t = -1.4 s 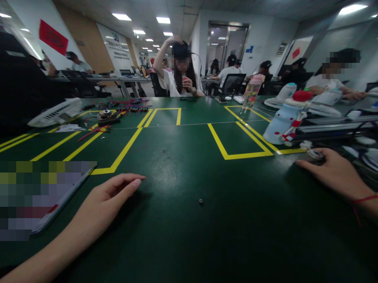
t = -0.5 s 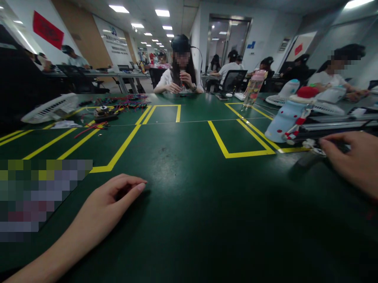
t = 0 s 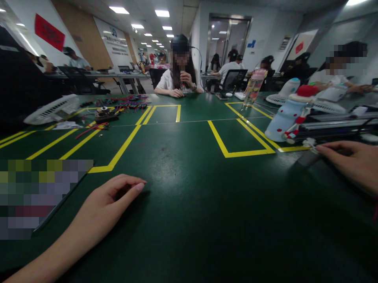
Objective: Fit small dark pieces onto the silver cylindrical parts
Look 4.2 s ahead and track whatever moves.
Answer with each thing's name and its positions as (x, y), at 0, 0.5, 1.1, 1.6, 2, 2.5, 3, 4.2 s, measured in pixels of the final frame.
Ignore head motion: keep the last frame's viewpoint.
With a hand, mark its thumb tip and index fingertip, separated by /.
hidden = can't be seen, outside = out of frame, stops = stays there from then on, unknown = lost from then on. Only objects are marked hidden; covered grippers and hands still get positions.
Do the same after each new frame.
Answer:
silver metal cylinder: (308, 158) (303, 154) (203, 193) (220, 184) (310, 157) stops
small dark ring piece: hidden hidden (199, 188) (201, 197) (198, 199) hidden hidden hidden
left hand: (145, 184)/(146, 184) (145, 185)/(147, 184) (196, 192)/(201, 185) (201, 203)/(202, 195) (142, 172)/(145, 169) (143, 176)/(144, 178) (140, 178)/(143, 178) (144, 179)/(145, 179)
right hand: (319, 150)/(323, 151) (297, 158)/(308, 149) (205, 212)/(206, 179) (220, 191)/(218, 174) (302, 157)/(313, 148) (202, 196)/(199, 193) (319, 152)/(319, 150) (317, 151)/(318, 149)

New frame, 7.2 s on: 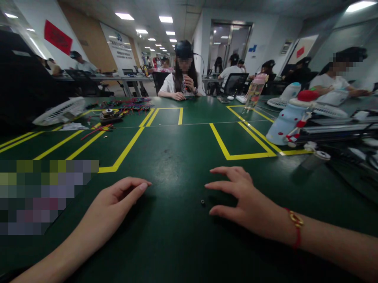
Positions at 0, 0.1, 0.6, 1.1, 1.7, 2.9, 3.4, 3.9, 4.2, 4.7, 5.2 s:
silver metal cylinder: (315, 160) (315, 160) (315, 160) (315, 160) (299, 157) (245, 181) (310, 162) stops
left hand: (148, 184)/(149, 185) (147, 185)/(149, 186) (151, 184)/(151, 187) (151, 186)/(151, 190) (151, 187)/(152, 190) (203, 204)/(208, 203) (144, 175)/(151, 179) (140, 176)/(146, 180) (142, 179)/(149, 180) stops
right hand: (214, 210)/(208, 190) (204, 209)/(202, 204) (325, 152)/(329, 154) (326, 153)/(328, 154) (296, 160)/(307, 152) (246, 190)/(243, 169) (305, 163)/(316, 144) (214, 193)/(213, 190) (312, 144)/(315, 142) (317, 152)/(323, 153) (319, 152)/(327, 153)

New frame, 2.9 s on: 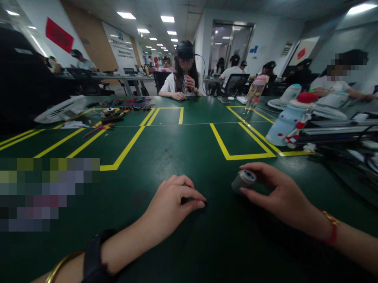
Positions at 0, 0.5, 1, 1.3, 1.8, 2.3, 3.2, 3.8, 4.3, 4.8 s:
silver metal cylinder: (244, 181) (309, 163) (309, 163) (309, 163) (309, 163) (309, 163) (204, 196) (209, 194) (231, 177) (306, 162)
small dark ring piece: (206, 203) (203, 204) hidden hidden hidden hidden hidden (200, 182) (202, 203) (202, 203)
left hand: (202, 204)/(207, 203) (145, 174)/(151, 177) (140, 175)/(146, 179) (143, 177)/(149, 179) (144, 178)/(149, 181) (145, 178)/(150, 181) (147, 178)/(151, 182) (200, 184)/(202, 184) (193, 200)/(197, 190) (158, 188)/(157, 184)
right hand: (245, 190)/(242, 169) (303, 164)/(315, 146) (213, 192)/(212, 190) (310, 145)/(314, 143) (315, 153)/(321, 155) (317, 153)/(326, 155) (204, 212)/(202, 191) (211, 210)/(206, 188) (227, 189)/(225, 172) (296, 164)/(311, 153)

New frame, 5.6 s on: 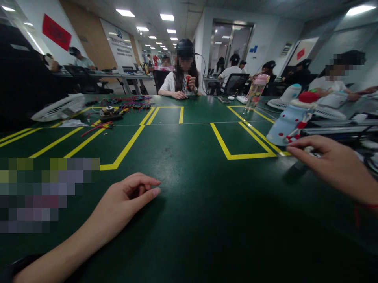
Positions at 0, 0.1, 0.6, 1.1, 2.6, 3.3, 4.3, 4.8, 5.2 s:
silver metal cylinder: (302, 164) (302, 164) (302, 164) (302, 164) (211, 194) (230, 177) (304, 161) stops
left hand: (160, 191)/(158, 185) (160, 190)/(159, 185) (158, 190)/(157, 186) (158, 190)/(157, 188) (211, 189)/(217, 189) (193, 198)/(196, 191) (161, 188)/(161, 187) stops
right hand: (291, 151)/(289, 149) (308, 151)/(310, 150) (318, 154)/(320, 153) (313, 157)/(317, 155) (211, 212)/(208, 181) (227, 190)/(227, 171) (207, 207)/(206, 203) (312, 154)/(315, 154) (317, 153)/(320, 153)

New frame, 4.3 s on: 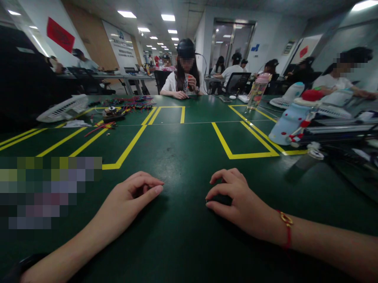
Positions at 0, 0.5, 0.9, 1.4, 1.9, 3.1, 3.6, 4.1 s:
silver metal cylinder: (309, 159) (309, 159) (309, 159) (309, 159) (306, 161) (210, 195) (215, 194) (249, 174)
small dark ring piece: (207, 202) hidden hidden hidden hidden (211, 186) (202, 189) (203, 202)
left hand: (163, 187)/(163, 187) (162, 188)/(162, 189) (162, 186)/(162, 188) (162, 187)/(162, 189) (161, 188)/(162, 189) (207, 183)/(212, 187) (202, 188)/(205, 189) (181, 192)/(182, 178)
right hand: (209, 206)/(208, 202) (316, 152)/(319, 153) (321, 152)/(324, 152) (319, 152)/(323, 154) (312, 161)/(316, 155) (212, 214)/(211, 184) (218, 211)/(209, 184) (246, 184)/(245, 166)

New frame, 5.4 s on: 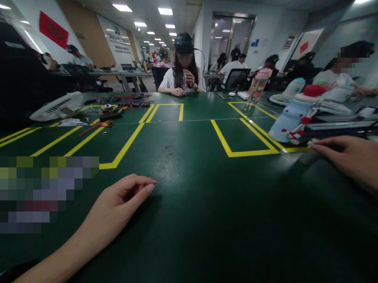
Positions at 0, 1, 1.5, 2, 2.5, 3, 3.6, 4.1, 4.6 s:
silver metal cylinder: (309, 156) (309, 156) (309, 156) (269, 161) (209, 195) (217, 194) (274, 156) (310, 154) hidden
small dark ring piece: hidden hidden hidden hidden (210, 191) (203, 181) (206, 203) (206, 203) hidden
left hand: (154, 187)/(154, 185) (153, 189)/(154, 186) (153, 189)/(154, 186) (156, 189)/(156, 186) (167, 187)/(169, 180) (202, 183)/(203, 184) (171, 187)/(176, 181) (155, 183)/(157, 182) (156, 185)/(158, 186)
right hand: (314, 144)/(316, 146) (317, 146)/(325, 148) (317, 148)/(321, 148) (269, 164)/(272, 151) (213, 216)/(209, 176) (216, 208)/(208, 188) (265, 162)/(270, 149) (254, 183)/(250, 162) (282, 149)/(281, 147)

